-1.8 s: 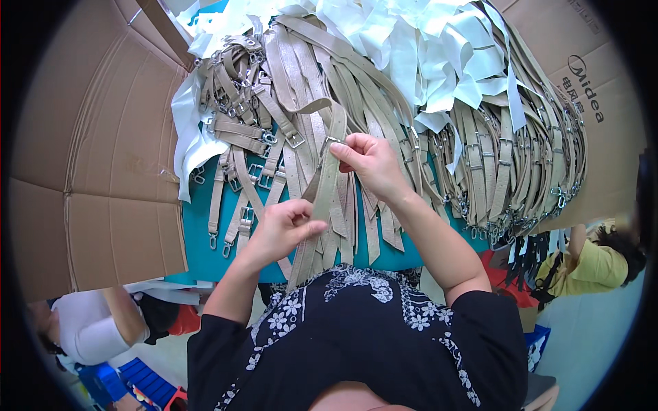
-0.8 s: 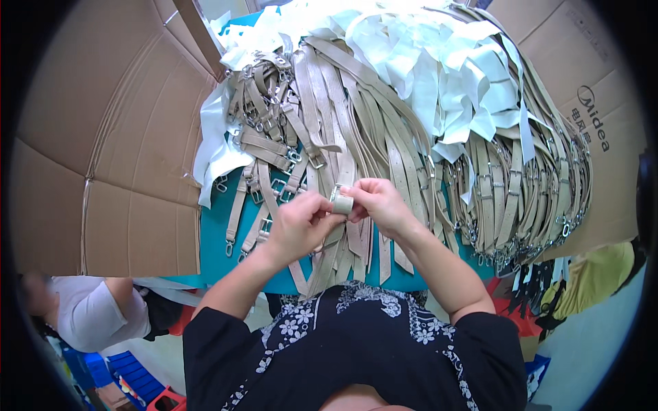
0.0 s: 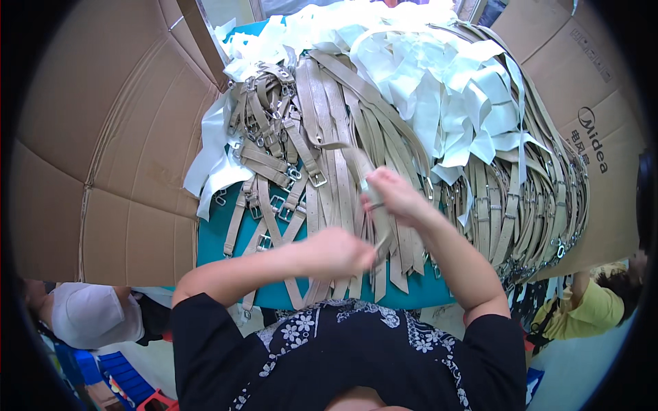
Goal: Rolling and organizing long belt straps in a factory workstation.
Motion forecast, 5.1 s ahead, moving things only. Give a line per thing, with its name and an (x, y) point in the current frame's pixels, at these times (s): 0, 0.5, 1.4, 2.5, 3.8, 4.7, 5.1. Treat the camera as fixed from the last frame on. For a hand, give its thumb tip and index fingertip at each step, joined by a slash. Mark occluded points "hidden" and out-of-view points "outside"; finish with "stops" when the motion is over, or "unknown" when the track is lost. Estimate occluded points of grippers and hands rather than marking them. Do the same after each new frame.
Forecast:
long beige strap with buckle: (362, 170) (389, 128) (388, 119) (388, 119) hidden hidden hidden
long beige strap: hidden hidden (332, 134) (350, 159) (355, 154) (340, 177) (340, 196)
short beige buckle strap: hidden hidden hidden (299, 125) (294, 239) (326, 230) (331, 225)
left hand: (366, 241)/(355, 243) (353, 72)/(352, 76) (324, 114)/(319, 107) (292, 129)/(307, 120) (302, 250)/(302, 221) (333, 240)/(330, 226) (340, 229)/(339, 216)
right hand: (373, 173)/(372, 182) (428, 202)/(428, 188) (314, 161)/(328, 152) (357, 237)/(344, 240) (360, 201)/(355, 208) (344, 241)/(345, 216) (357, 245)/(353, 215)

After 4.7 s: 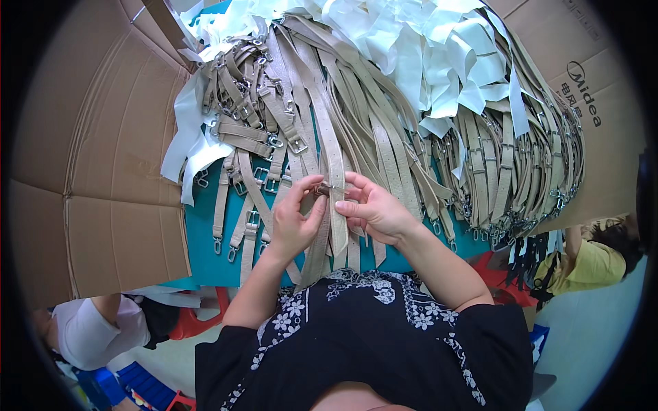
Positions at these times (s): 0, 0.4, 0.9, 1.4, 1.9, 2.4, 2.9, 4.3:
long beige strap: (326, 134) (327, 154) (324, 156) (324, 155) (362, 126) (320, 140) (322, 147) (344, 122)
short beige buckle strap: (317, 192) (321, 186) (326, 189) (325, 191) (327, 195) (322, 211) (312, 216) (407, 185)
left hand: (326, 201)/(320, 187) (331, 190)/(329, 176) (339, 189)/(335, 184) (336, 193)/(333, 185) (325, 213)/(316, 201) (319, 177)/(309, 176) (311, 191)/(308, 185) (332, 156)/(351, 171)
right hand: (338, 201)/(335, 175) (352, 204)/(344, 173) (366, 184)/(343, 178) (357, 192)/(337, 180) (349, 163)/(341, 172) (322, 172)/(321, 191) (324, 173)/(323, 190) (384, 139)/(381, 146)

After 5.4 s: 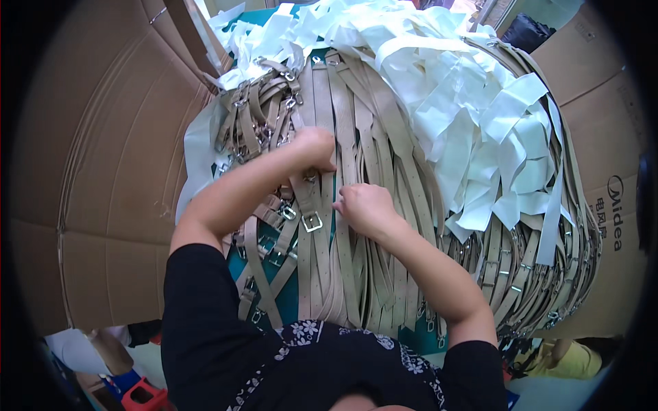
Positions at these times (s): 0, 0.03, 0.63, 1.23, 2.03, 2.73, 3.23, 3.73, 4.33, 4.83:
long beige strap: (347, 175) (346, 179) (329, 174) (339, 198) (336, 178) (349, 205) (346, 219) (347, 220) (340, 223) (349, 218)
short beige buckle strap: (303, 197) (303, 197) (303, 197) (302, 218) (257, 251) (294, 270) (315, 321) (314, 319) (308, 332) (316, 330)
left hand: (331, 170)/(319, 151) (331, 172)/(320, 153) (314, 161)/(304, 161) (302, 214)/(308, 205) (286, 234)/(287, 216) (294, 239)/(314, 246) (323, 303)/(321, 292) (326, 308)/(330, 295) (312, 290)/(330, 287) (306, 294)/(327, 300)
right hand: (339, 210)/(350, 204) (334, 212)/(347, 207) (326, 187)/(331, 187) (318, 193)/(334, 191) (307, 116)/(304, 121) (379, 253)/(369, 259) (347, 278)/(343, 281) (353, 271)/(349, 280) (363, 277)/(356, 269) (364, 264)/(347, 262)

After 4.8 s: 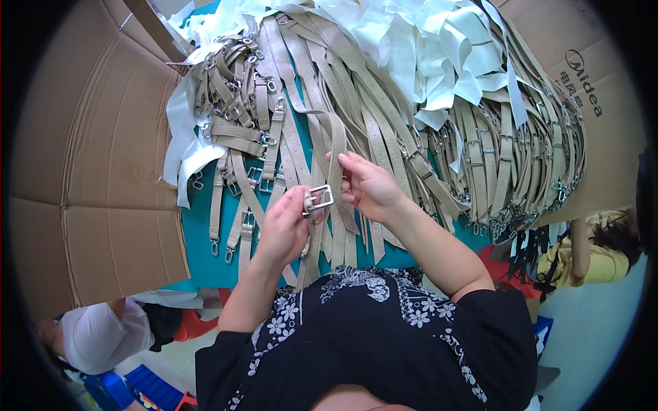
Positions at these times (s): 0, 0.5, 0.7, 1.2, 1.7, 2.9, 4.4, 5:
long beige strap: (321, 113) (314, 123) (314, 130) (333, 126) (314, 140) (305, 135) (305, 145) (321, 129)
short beige buckle strap: (308, 206) (310, 208) (311, 212) (313, 203) (309, 204) (319, 172) (318, 180) (312, 184)
left hand: (297, 189)/(318, 193) (318, 212)/(313, 199) (316, 208)/(314, 197) (320, 204)/(321, 196) (317, 203)/(312, 193) (323, 173)/(318, 162) (329, 177)/(322, 175) (316, 214)/(311, 206)
right hand: (346, 153)/(330, 157) (338, 172)/(331, 175) (330, 182)/(327, 185) (330, 170)/(328, 175) (333, 189)/(329, 192) (339, 158)/(329, 156) (346, 164)/(325, 167) (327, 145)/(327, 160)

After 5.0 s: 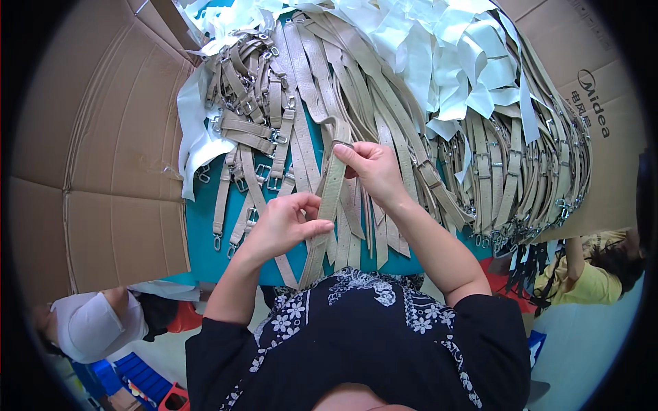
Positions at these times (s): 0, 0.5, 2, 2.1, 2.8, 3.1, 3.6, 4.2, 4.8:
long beige strap: (335, 134) (311, 137) (387, 71) (414, 108) stops
short beige buckle strap: (321, 187) (306, 206) hidden hidden hidden hidden hidden hidden hidden
long beige strap: hidden hidden hidden hidden (319, 112) (330, 112) (329, 135) (336, 141) (313, 126)
short beige buckle strap: hidden hidden hidden hidden hidden hidden (277, 107) (273, 99) (280, 221)
left hand: (323, 218)/(318, 209) (301, 168)/(292, 168) (337, 28)/(340, 22) (333, 40)/(332, 36) (303, 66)/(311, 66) (286, 60)/(277, 61) (264, 98)/(271, 90) (257, 100)/(256, 95) (287, 226)/(278, 185)
right hand: (339, 149)/(337, 164) (312, 162)/(310, 173) (432, 159)/(440, 141) (434, 153)/(441, 135) (322, 139)/(336, 129) (331, 140)/(343, 144) (362, 204)/(353, 206) (368, 198)/(361, 204) (330, 150)/(328, 159)

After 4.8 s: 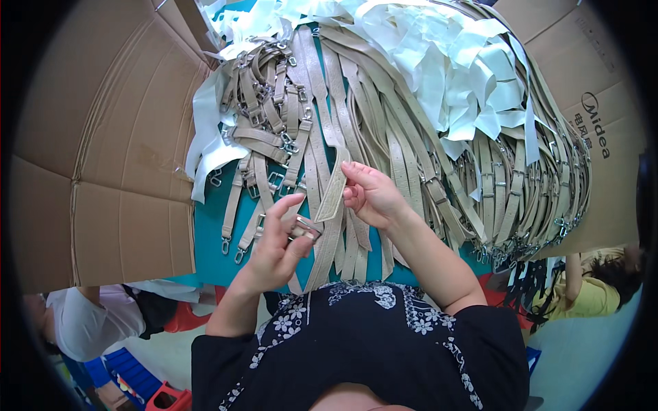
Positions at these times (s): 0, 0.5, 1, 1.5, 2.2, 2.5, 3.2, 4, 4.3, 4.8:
long beige strap: (333, 139) (324, 154) (335, 167) (342, 163) (336, 159) (328, 158) (331, 164) (416, 109) (395, 91) (404, 104)
short beige buckle strap: (296, 228) (311, 212) (328, 201) (336, 193) (325, 201) (322, 220) (337, 221) (453, 222) hidden hidden
left hand: (305, 234)/(298, 193) (317, 216)/(311, 185) (337, 203)/(335, 198) (345, 191)/(336, 188) (332, 224)/(330, 216) (321, 188)/(319, 180) (338, 247)/(326, 253) (368, 44)/(358, 44) (391, 17)/(383, 5) (325, 55)/(321, 50)
right hand: (347, 163)/(345, 172) (326, 222)/(324, 204) (349, 207)/(342, 192) (370, 191)/(352, 186) (340, 174)/(338, 180) (331, 176)/(331, 187) (339, 171)/(337, 179) (442, 173)/(448, 156) (339, 146)/(343, 143) (327, 139)/(340, 137)

